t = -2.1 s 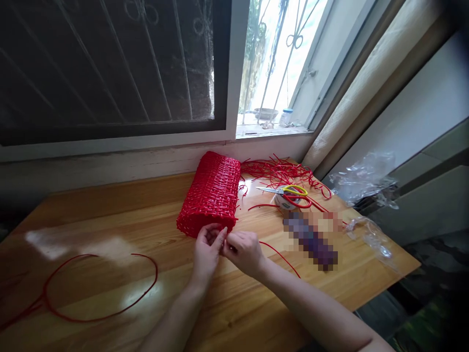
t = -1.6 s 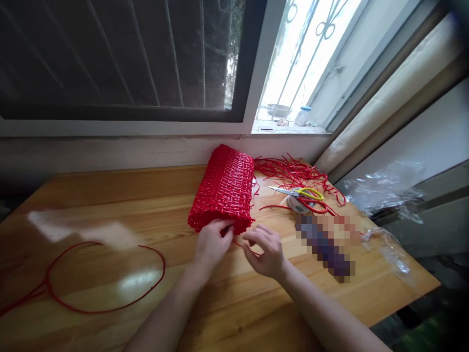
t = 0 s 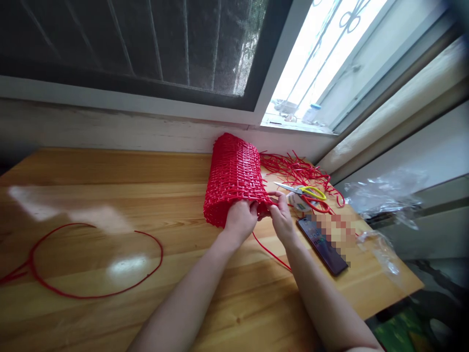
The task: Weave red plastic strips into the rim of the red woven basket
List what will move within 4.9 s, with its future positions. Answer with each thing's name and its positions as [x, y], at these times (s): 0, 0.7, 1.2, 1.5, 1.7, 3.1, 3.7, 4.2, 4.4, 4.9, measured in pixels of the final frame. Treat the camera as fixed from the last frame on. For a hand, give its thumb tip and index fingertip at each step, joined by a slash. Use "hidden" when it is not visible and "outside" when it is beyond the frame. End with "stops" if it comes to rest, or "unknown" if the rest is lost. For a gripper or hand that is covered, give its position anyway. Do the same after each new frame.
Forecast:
red woven basket: [234, 177] [233, 177] [233, 178] [234, 177] [236, 177] [245, 177] [247, 178] [243, 179] stops
long red plastic strip: [271, 254] [270, 256] [269, 256] [265, 253] [264, 254] [264, 253] [268, 247] [281, 274] [285, 270] [285, 265]
left hand: [257, 203]/[260, 205] [252, 208]/[253, 208] [250, 208]/[249, 210] [250, 207]/[250, 207] [250, 207]/[251, 206] [260, 213]/[252, 210] [265, 204]/[254, 220] [243, 203]/[233, 221] [241, 202]/[236, 214] [241, 203]/[239, 211]
right hand: [268, 204]/[270, 196] [266, 209]/[262, 198] [263, 202]/[260, 199] [260, 203]/[257, 203] [258, 205]/[255, 203] [265, 203]/[259, 206] [259, 208]/[254, 211] [260, 191]/[258, 198] [260, 191]/[258, 195] [257, 201]/[255, 199]

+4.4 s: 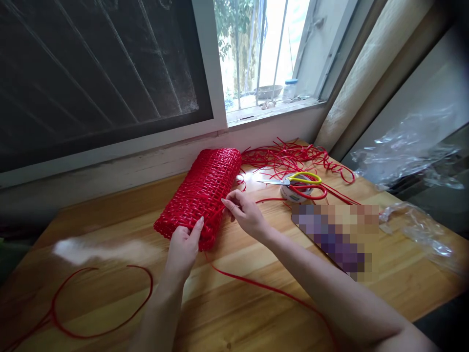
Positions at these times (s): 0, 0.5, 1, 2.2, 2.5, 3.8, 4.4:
long red plastic strip: [260, 285] [255, 280] [254, 276] [254, 290] [241, 280] [213, 268] [233, 283]
left hand: [205, 218]/[209, 231] [205, 219]/[212, 226] [212, 225]/[213, 221] [214, 229]/[210, 228] [212, 229]/[214, 226] [211, 227]/[210, 232] [211, 227]/[211, 227]
right hand: [224, 201]/[227, 205] [217, 215]/[221, 211] [220, 211]/[225, 214] [226, 225]/[227, 228] [228, 219]/[230, 222] [217, 237]/[221, 242] [214, 230]/[218, 236]

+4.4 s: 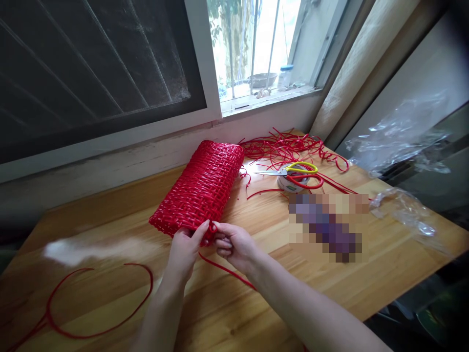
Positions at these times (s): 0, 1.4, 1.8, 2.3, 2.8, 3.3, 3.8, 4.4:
long red plastic strip: [234, 275] [248, 287] [247, 287] [247, 282] [247, 286] [251, 287] [239, 280] [237, 282]
left hand: [210, 222]/[209, 222] [204, 208]/[207, 206] [206, 212]/[205, 211] [201, 218]/[200, 210] [199, 227]/[197, 226] [197, 228]/[197, 233] [194, 225]/[196, 224] [192, 228]/[193, 228]
right hand: [213, 224]/[217, 230] [216, 218]/[219, 228] [219, 217]/[219, 216] [212, 219]/[215, 220] stops

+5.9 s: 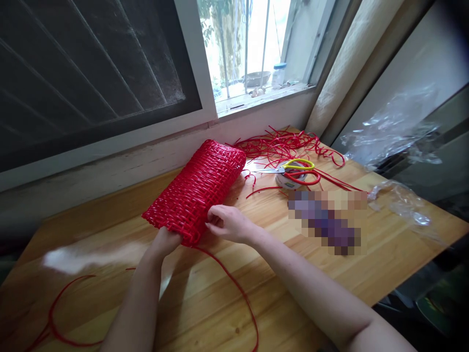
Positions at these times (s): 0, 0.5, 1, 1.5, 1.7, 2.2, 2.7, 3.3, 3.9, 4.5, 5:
red woven basket: [196, 190] [197, 190] [196, 191] [196, 190] [195, 189] [194, 191] [190, 192] [189, 193] [186, 192] [186, 192] [189, 198]
scissors with yellow and red handles: [287, 170] [287, 170] [287, 170] [287, 170] [287, 170] [287, 170] [284, 170] [292, 159] [227, 216] [220, 215] [234, 186]
right hand: [209, 225]/[211, 224] [209, 226]/[210, 225] [211, 226]/[210, 225] [209, 220]/[209, 225] [212, 218]/[214, 223] [242, 191]/[242, 194] [301, 178]/[298, 165] [294, 175]/[295, 167] [226, 240]/[235, 216] [218, 231]/[229, 221] [237, 197]/[246, 185]

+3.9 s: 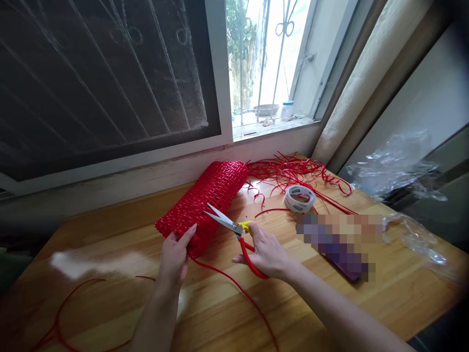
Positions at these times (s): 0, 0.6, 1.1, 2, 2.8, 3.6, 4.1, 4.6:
red woven basket: [204, 205] [204, 205] [206, 211] [216, 225] [216, 223] [214, 224] [216, 220] [219, 221]
scissors with yellow and red handles: [239, 231] [233, 229] [248, 203] [228, 200] [228, 196] [214, 200] [234, 177] [307, 176]
left hand: [198, 224]/[193, 217] [200, 226]/[194, 218] [193, 233]/[193, 226] [179, 242]/[184, 235] [179, 237]/[183, 230] [178, 237]/[183, 227] [179, 236]/[184, 226] [186, 242]/[192, 231]
right hand: [236, 256]/[245, 233] [229, 246]/[239, 237] [248, 214]/[257, 204] [245, 199]/[239, 189] [241, 197]/[237, 187] [229, 202]/[224, 190] [240, 181]/[243, 171] [303, 184]/[312, 183]

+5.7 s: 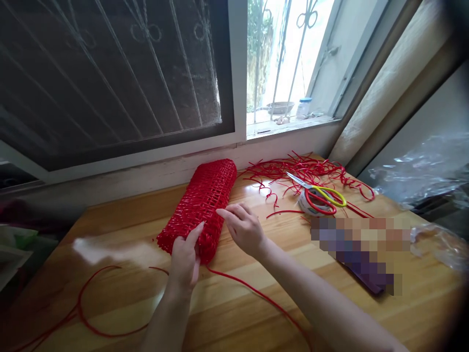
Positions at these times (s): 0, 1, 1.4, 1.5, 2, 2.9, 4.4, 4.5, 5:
red woven basket: [201, 208] [206, 206] [205, 207] [205, 207] [206, 206] [204, 206] [214, 208] stops
long red plastic strip: [264, 295] [248, 274] [248, 274] [248, 275] [249, 276] [266, 282] [298, 282] [298, 280] [270, 273]
left hand: [205, 222]/[206, 216] [219, 233]/[214, 232] [219, 231]/[219, 231] [219, 232]/[219, 230] [222, 231]/[222, 232] [214, 233]/[217, 226] [237, 247]/[237, 256] [240, 247]/[238, 254] [234, 241]/[233, 241]
right hand: [227, 220]/[214, 213] [229, 221]/[222, 221] [228, 222]/[222, 220] [229, 223]/[223, 221] [229, 223]/[223, 220] [230, 233]/[222, 216] [239, 271]/[226, 268] [240, 268]/[228, 265] [245, 236]/[243, 235]

